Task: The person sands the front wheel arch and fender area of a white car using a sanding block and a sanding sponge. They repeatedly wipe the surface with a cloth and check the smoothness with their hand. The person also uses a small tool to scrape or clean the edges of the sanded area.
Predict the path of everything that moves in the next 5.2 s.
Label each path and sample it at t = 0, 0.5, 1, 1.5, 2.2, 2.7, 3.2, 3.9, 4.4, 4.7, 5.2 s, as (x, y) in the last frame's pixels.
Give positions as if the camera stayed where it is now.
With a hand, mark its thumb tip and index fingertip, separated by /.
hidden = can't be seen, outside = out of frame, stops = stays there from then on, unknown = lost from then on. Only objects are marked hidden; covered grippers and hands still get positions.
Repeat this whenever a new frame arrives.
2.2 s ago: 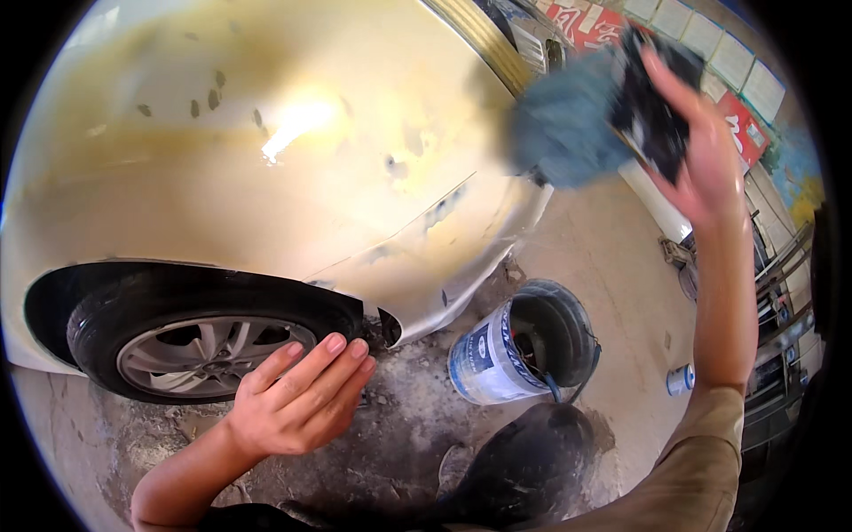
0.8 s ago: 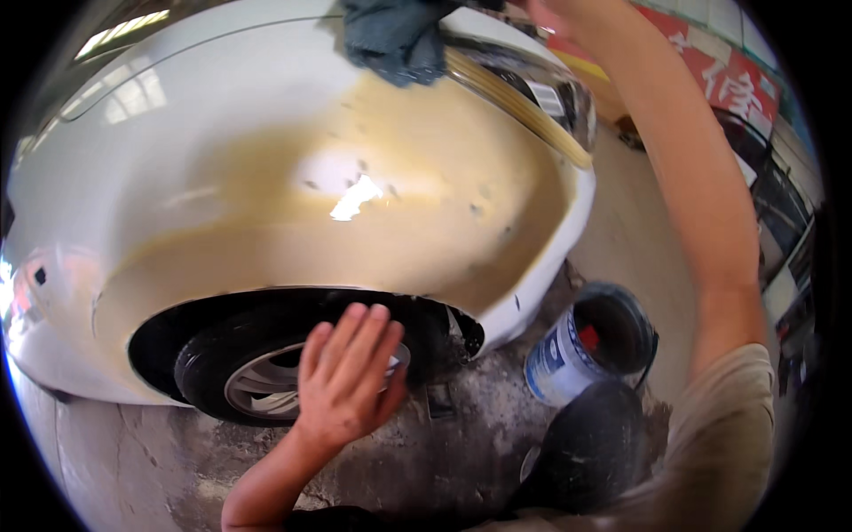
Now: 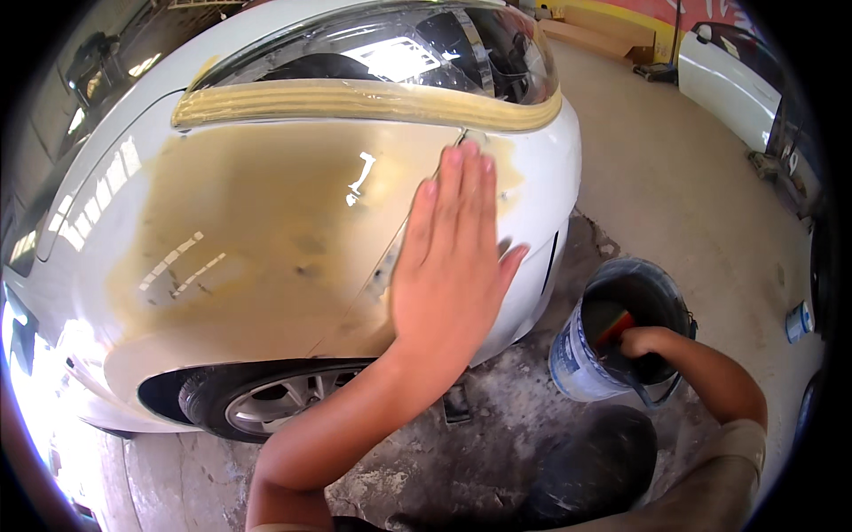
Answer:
long black sanding board with sandpaper: (648, 227) (598, 288) (556, 331) (366, 372) (370, 359) (366, 363) (359, 365) (366, 364) (355, 368) stops
left hand: (516, 247)/(480, 165) (519, 305)/(523, 251) (532, 379)/(498, 335) (362, 390)/(349, 391) (339, 382)/(338, 361) (331, 371)/(326, 355) (336, 370)/(323, 352) (338, 370)/(322, 349) (329, 378)/(315, 354) (328, 380)/(313, 355) (337, 373)/(321, 348)
right hand: (617, 352)/(620, 352) (603, 366)/(605, 363) (582, 329)/(575, 309) (422, 343)/(372, 345) (400, 317)/(367, 316) (390, 319)/(364, 323) (381, 326)/(356, 326) (399, 312)/(365, 310) (379, 317)/(359, 319) (375, 326)/(356, 323) (379, 329)/(351, 323)

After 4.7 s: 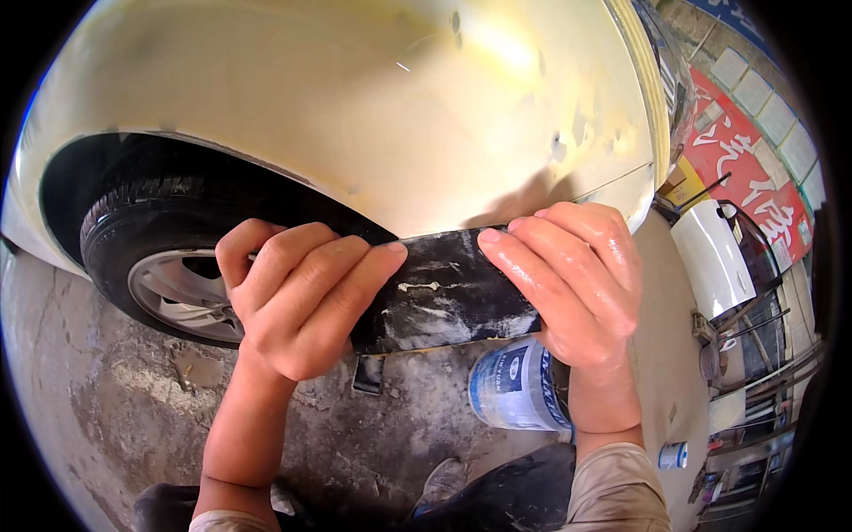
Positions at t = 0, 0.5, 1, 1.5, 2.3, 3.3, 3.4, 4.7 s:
long black sanding board with sandpaper: (437, 293) (449, 293) (432, 290) (450, 293) (445, 290) (483, 289) (478, 290) (455, 289)
left hand: (370, 288)/(381, 243) (391, 284)/(409, 240) (373, 287)/(383, 238) (381, 287)/(404, 247) (379, 275)/(407, 238) (406, 274)/(430, 236) (402, 275)/(426, 235) (407, 264)/(435, 224)
right hand: (501, 252)/(508, 237) (505, 258)/(505, 233) (495, 260)/(493, 231) (513, 256)/(510, 233) (511, 248)/(505, 225) (545, 259)/(513, 214) stops

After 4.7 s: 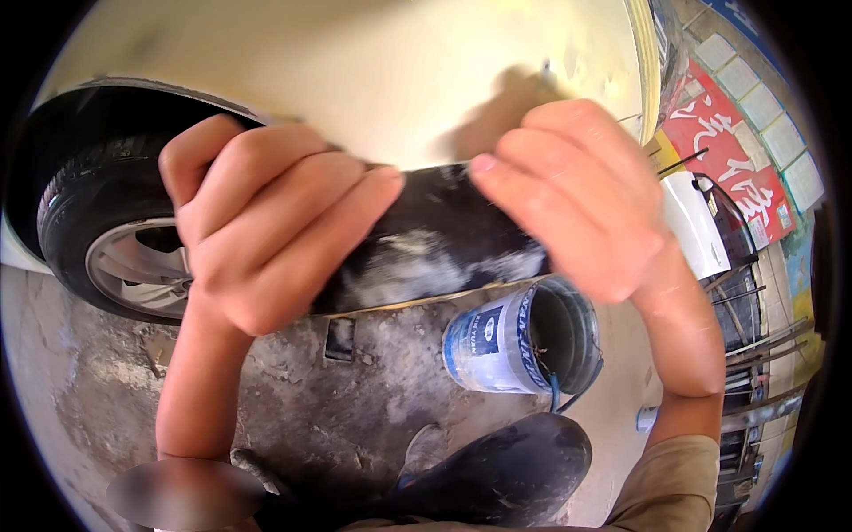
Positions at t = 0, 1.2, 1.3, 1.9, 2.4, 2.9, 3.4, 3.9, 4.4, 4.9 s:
long black sanding board with sandpaper: (429, 239) (500, 231) (466, 237) (422, 245) (420, 243) (420, 240) (407, 243) (404, 247) (421, 238) (493, 223)
left hand: (372, 212)/(405, 162) (422, 220)/(448, 170) (393, 223)/(421, 170) (379, 227)/(387, 166) (375, 224)/(381, 166) (366, 225)/(370, 166) (377, 239)/(347, 158) (367, 223)/(346, 153) (385, 225)/(351, 158) (434, 205)/(440, 154)
right hand: (522, 205)/(499, 157) (553, 191)/(544, 143) (534, 193)/(520, 149) (508, 198)/(490, 156) (505, 194)/(492, 142) (519, 197)/(541, 169) (490, 163)/(494, 138) (487, 157)/(484, 130) (546, 177)/(537, 153) (558, 187)/(544, 140)

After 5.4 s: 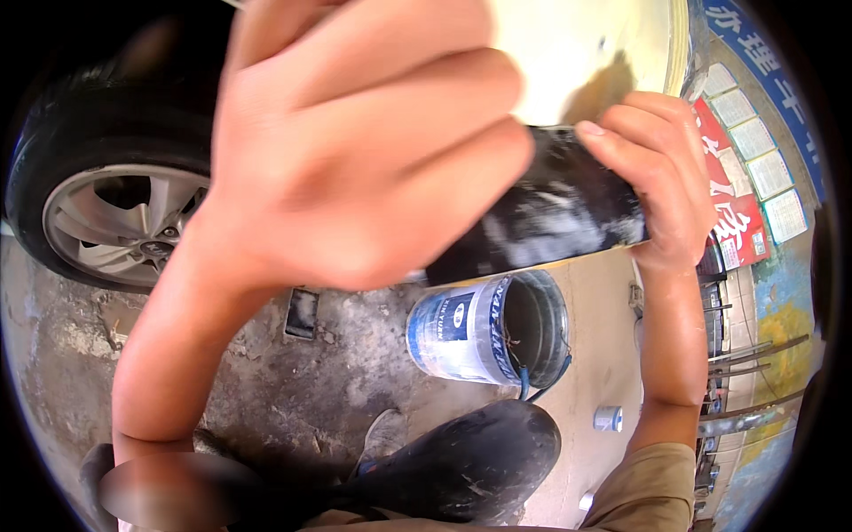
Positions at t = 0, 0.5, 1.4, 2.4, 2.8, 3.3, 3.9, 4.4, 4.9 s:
long black sanding board with sandpaper: (539, 206) (546, 211) (510, 214) (451, 210) (482, 208) (535, 214) (539, 213) (171, 216) (242, 295)
left hand: (431, 165)/(482, 102) (468, 167)/(503, 116) (462, 173)/(504, 115) (416, 156)/(463, 112) (414, 180)/(458, 119) (440, 175)/(472, 123) (468, 166)/(519, 114) (165, 233)/(150, 146) (169, 269)/(197, 248)
right hand: (573, 174)/(582, 119) (573, 177)/(579, 113) (575, 180)/(570, 121) (550, 180)/(539, 122) (554, 172)/(554, 119) (574, 177)/(584, 123) (576, 177)/(584, 121) (274, 217)/(290, 201) (332, 327)/(331, 304)

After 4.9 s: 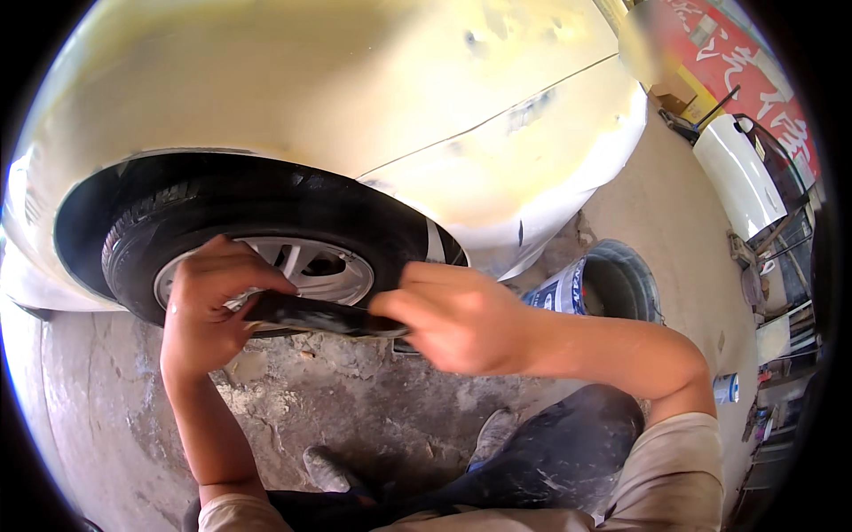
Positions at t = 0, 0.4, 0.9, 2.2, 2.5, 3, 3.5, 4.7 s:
long black sanding board with sandpaper: (322, 315) (461, 332) (611, 300) (596, 290) (625, 256) hidden hidden hidden
left hand: (267, 307)/(284, 289) (419, 334)/(426, 316) (481, 240)/(437, 137) (600, 289)/(590, 236) (657, 269)/(622, 241) (613, 283)/(611, 275) (564, 335)/(563, 325) (606, 50)/(611, 34)
right hand: (397, 330)/(390, 311) (470, 360)/(468, 315) (623, 306)/(611, 300) (601, 303)/(595, 292) (602, 279)/(618, 244) (632, 325)/(639, 308) (617, 339)/(621, 321) (603, 341)/(606, 327)

